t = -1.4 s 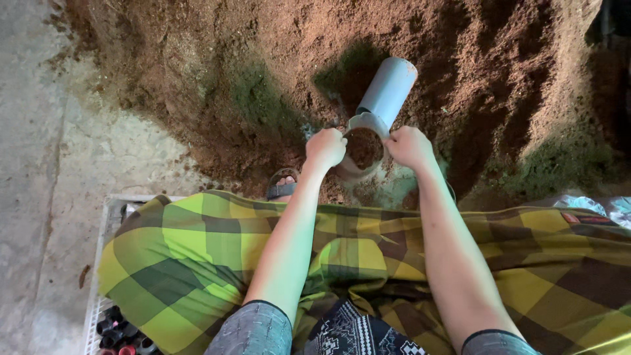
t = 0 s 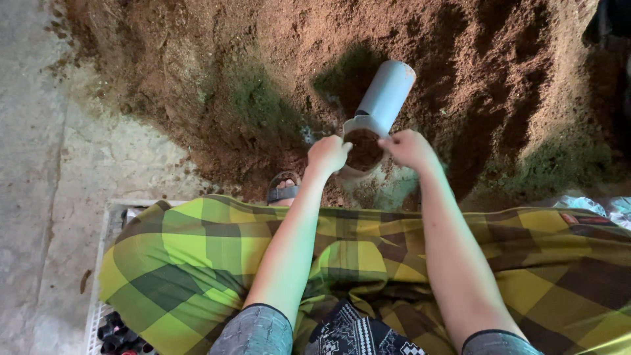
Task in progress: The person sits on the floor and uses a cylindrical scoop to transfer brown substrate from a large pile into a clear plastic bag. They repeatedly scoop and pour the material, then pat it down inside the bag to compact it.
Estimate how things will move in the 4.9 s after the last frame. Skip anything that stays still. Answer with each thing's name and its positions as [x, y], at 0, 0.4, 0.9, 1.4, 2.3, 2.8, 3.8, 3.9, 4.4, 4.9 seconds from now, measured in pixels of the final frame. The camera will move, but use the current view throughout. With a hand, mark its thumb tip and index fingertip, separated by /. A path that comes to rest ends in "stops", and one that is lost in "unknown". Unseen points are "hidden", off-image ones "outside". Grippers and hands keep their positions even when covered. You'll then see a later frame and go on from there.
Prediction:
clear plastic bag of brown substrate: [363, 151] [369, 137] [364, 155] [359, 157] [358, 153] [356, 154] [355, 154] [356, 155] [355, 152] [348, 151]
left hand: [354, 147]/[340, 157] [349, 128]/[341, 143] [350, 181]/[350, 129] [352, 152]/[356, 137] [355, 140]/[364, 143] [363, 153]/[358, 144] [364, 151]/[356, 149] [363, 151]/[359, 150] [367, 144]/[362, 134] [320, 135]/[340, 131]
right hand: [377, 148]/[387, 161] [404, 127]/[402, 137] [368, 188]/[374, 135] [343, 176]/[370, 125] [347, 156]/[362, 124] [344, 160]/[355, 127] [351, 149]/[358, 129] [354, 151]/[364, 132] [354, 147]/[359, 128] [351, 145]/[354, 127]

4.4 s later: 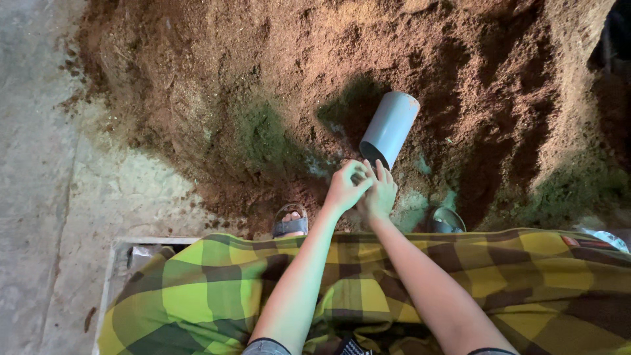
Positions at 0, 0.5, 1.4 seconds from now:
clear plastic bag of brown substrate: [361, 187] [354, 186] [376, 157]
left hand: [374, 181]/[368, 171] [325, 173]/[345, 167] [348, 154]/[345, 159]
right hand: [359, 181]/[364, 162] [356, 179]/[360, 161] [397, 121]/[403, 137]

